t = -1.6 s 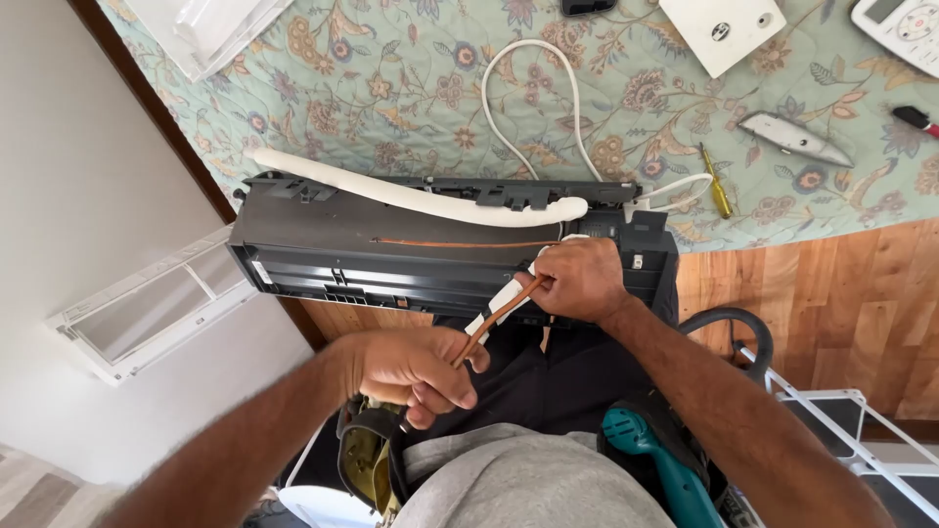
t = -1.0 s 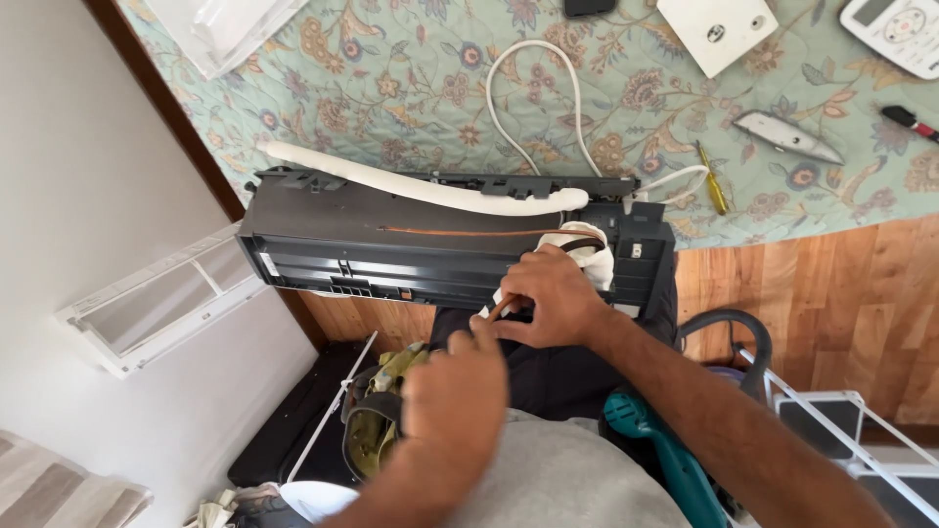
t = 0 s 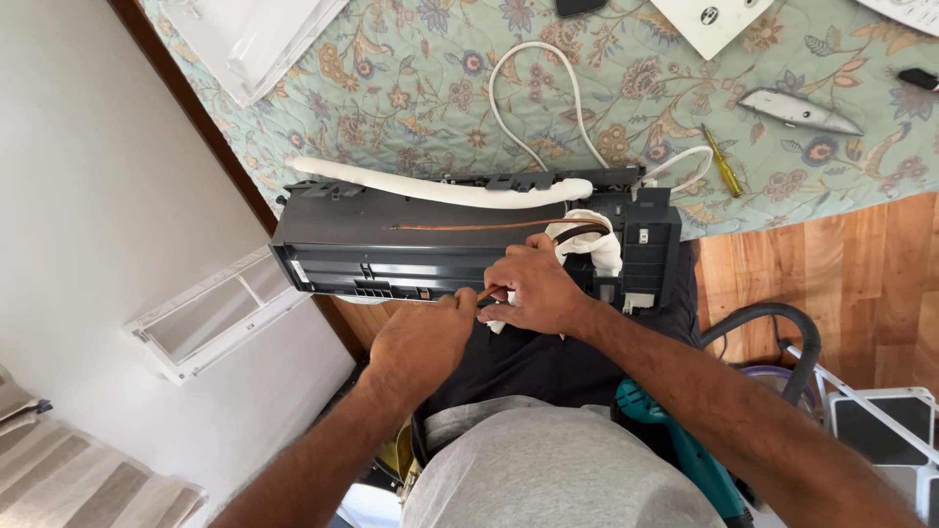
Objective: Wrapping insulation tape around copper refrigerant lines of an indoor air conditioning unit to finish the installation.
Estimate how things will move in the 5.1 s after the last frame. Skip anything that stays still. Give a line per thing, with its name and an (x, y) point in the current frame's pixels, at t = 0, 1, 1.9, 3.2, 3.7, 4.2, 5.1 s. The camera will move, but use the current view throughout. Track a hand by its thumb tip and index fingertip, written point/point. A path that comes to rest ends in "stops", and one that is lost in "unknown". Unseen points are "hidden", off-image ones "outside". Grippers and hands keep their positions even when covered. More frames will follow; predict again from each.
thick copper pipe with spring: (486, 298) (484, 289) (472, 260) (471, 258) (480, 239) (472, 239) (490, 253)
white insulation sleeve with black tape: (565, 252) (567, 239) (538, 292) stops
left hand: (445, 326)/(454, 306) (557, 246)/(547, 253) (546, 239)/(537, 242) (551, 237)/(526, 247) (547, 233)/(527, 238) (545, 239)/(526, 241) (581, 234)/(582, 239)
right hand: (480, 316)/(502, 300) (571, 248)/(577, 246) (565, 235)/(582, 239) (559, 234)/(575, 244) (553, 229)/(576, 239) (558, 233)/(565, 204) (609, 254)/(615, 251)

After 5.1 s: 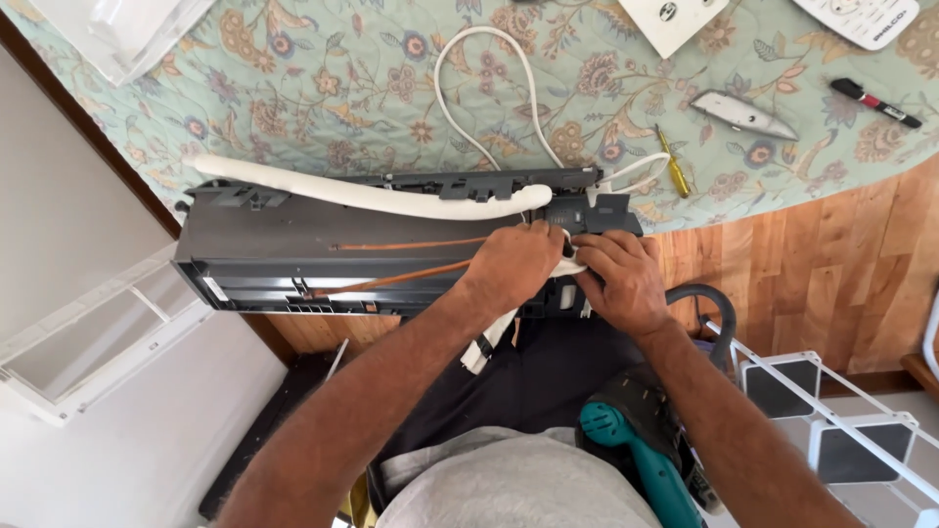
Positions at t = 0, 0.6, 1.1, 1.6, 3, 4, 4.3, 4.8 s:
thick copper pipe with spring: (445, 268) (441, 265) (430, 269) (425, 270) (437, 265) stops
left hand: (541, 244)/(543, 250) (525, 241)/(518, 254) (512, 258)/(497, 252) (508, 249)/(508, 250) (532, 241)/(533, 236) (533, 246)/(526, 242) (522, 243)/(521, 240) (524, 242)/(522, 241)
right hand: (571, 265)/(576, 262) (561, 252)/(567, 240) (535, 247)/(539, 235) (532, 246)/(534, 240) (558, 262)/(580, 243) (566, 253)/(583, 257) (566, 238)/(575, 242) (562, 249)/(579, 251)

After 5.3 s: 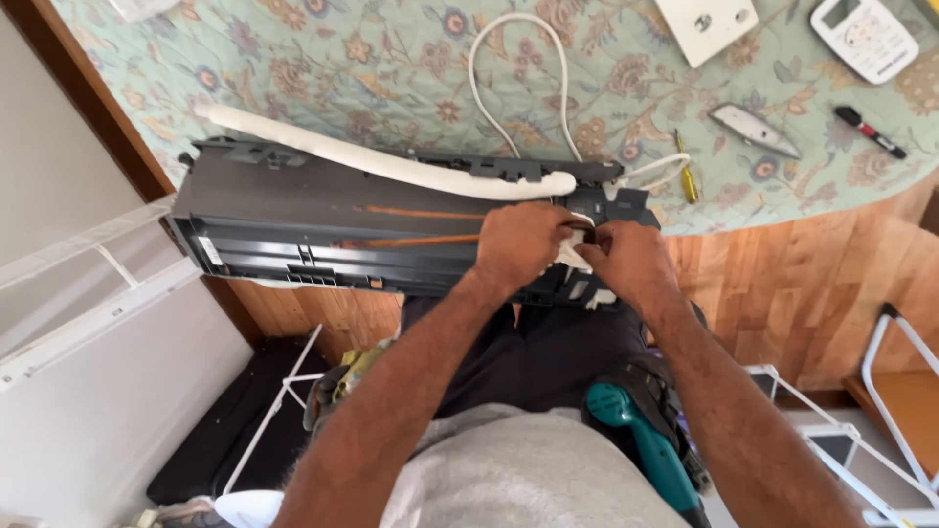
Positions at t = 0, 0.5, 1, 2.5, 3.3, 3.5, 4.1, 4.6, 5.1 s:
left hand: (570, 227)/(573, 220) (558, 225)/(554, 226) (561, 232)/(554, 228) (548, 229)/(547, 230) (576, 228)/(586, 218) (577, 233)/(587, 222) (574, 230)/(573, 226) (579, 232)/(574, 230) (564, 217)/(562, 231)
right hand: (584, 247)/(593, 240) (583, 238)/(588, 239) (583, 249)/(590, 250) (586, 230)/(596, 251) (590, 233)/(603, 254) (589, 233)/(606, 257) (588, 244)/(585, 242) (596, 237)/(590, 242) (591, 232)/(596, 253)

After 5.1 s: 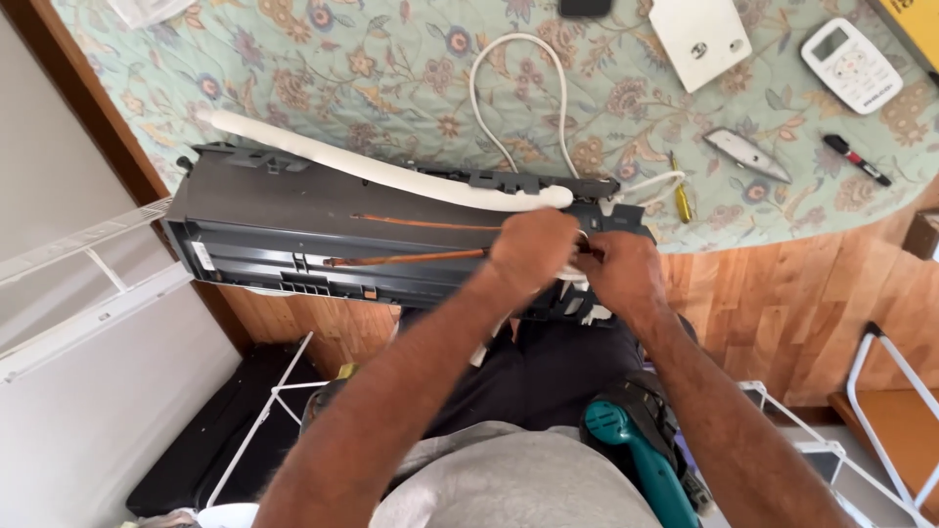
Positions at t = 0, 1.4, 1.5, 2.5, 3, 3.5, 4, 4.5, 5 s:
left hand: (559, 232)/(557, 245) (580, 237)/(577, 233) (571, 243)/(568, 238) (567, 243)/(565, 245) (572, 230)/(572, 239) (573, 231)/(569, 242) (576, 242)/(569, 253) (572, 245)/(563, 251) (580, 234)/(570, 247)
right hand: (586, 247)/(590, 268) (579, 245)/(583, 248) (574, 252)/(583, 253) (588, 250)/(585, 252) (592, 242)/(593, 250) (595, 244)/(592, 251) (575, 271)/(582, 265) (587, 257)/(583, 251) (592, 244)/(587, 241)

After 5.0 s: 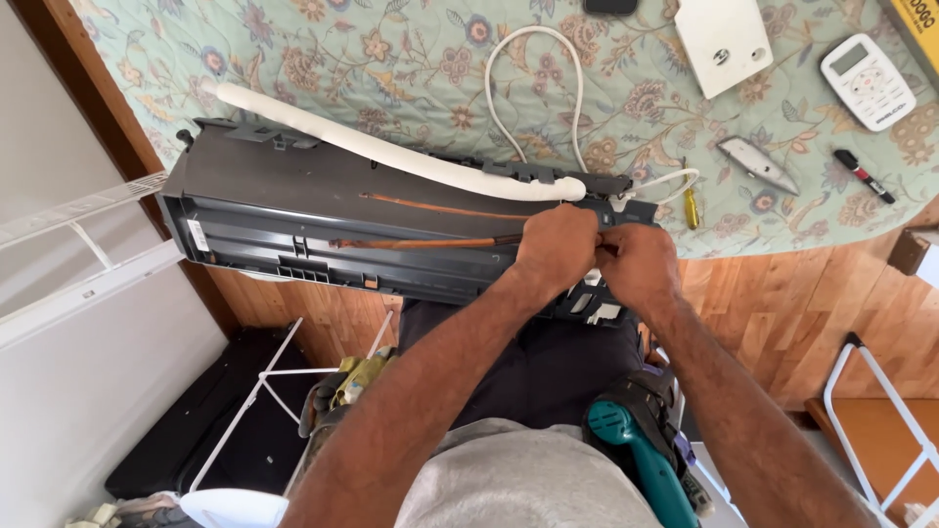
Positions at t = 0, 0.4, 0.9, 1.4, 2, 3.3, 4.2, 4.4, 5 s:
thick copper pipe with spring: (469, 243) (470, 238) (463, 245) (465, 251) (469, 238) (474, 230) (467, 223) (469, 218) (460, 216)
left hand: (591, 237)/(580, 250) (584, 226)/(592, 223) (578, 229)/(566, 237) (585, 243)/(567, 244) (589, 237)/(567, 238) (586, 240)/(606, 219) (590, 229)/(595, 225) (589, 225)/(601, 218) (589, 213)/(577, 229)
right hand: (601, 247)/(595, 244) (598, 245)/(594, 240) (593, 247)/(592, 244) (587, 265)/(591, 256) (589, 263)/(598, 251) (592, 247)/(598, 262) (582, 253)/(590, 248) (591, 243)/(594, 239) (598, 237)/(595, 234)

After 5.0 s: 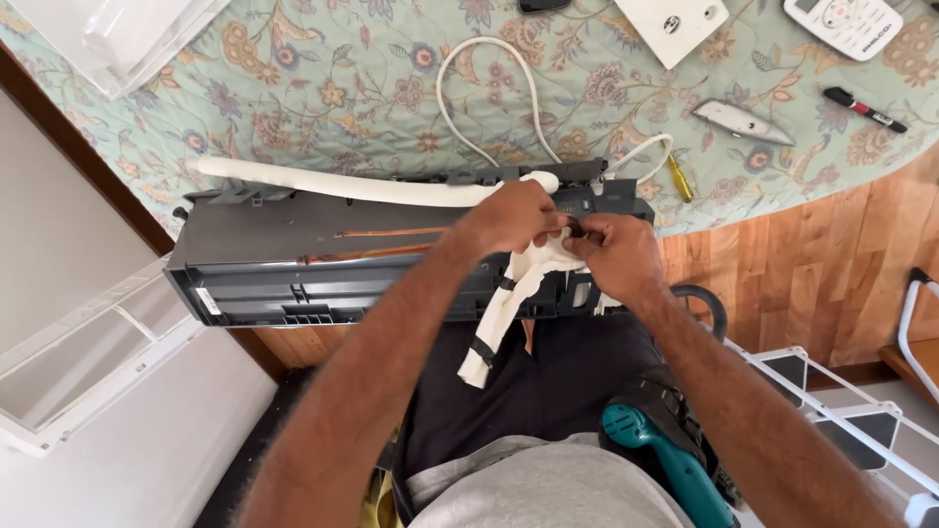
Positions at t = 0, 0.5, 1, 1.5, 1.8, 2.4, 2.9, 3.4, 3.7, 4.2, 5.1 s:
thick copper pipe with spring: (437, 245) (436, 232) (427, 242) (427, 266) (437, 277) (440, 274) (441, 260) (445, 268) (445, 263) stops
left hand: (562, 218)/(555, 236) (538, 213)/(530, 213) (505, 235)/(498, 224) (451, 266)/(430, 265) (468, 287)/(438, 278) (474, 271)/(441, 270) (467, 267)/(439, 265) (480, 271)/(448, 271) (481, 268)/(448, 268) (476, 268)/(447, 274) (482, 268)/(457, 267)
right hand: (579, 238)/(577, 235) (564, 221)/(575, 205) (553, 227)/(561, 209) (504, 248)/(516, 247) (487, 270)/(491, 260) (457, 281)/(477, 274) (567, 232)/(568, 224) (565, 269)/(581, 254) (568, 267)/(581, 254) (570, 242)/(568, 223) (572, 257)/(586, 249)

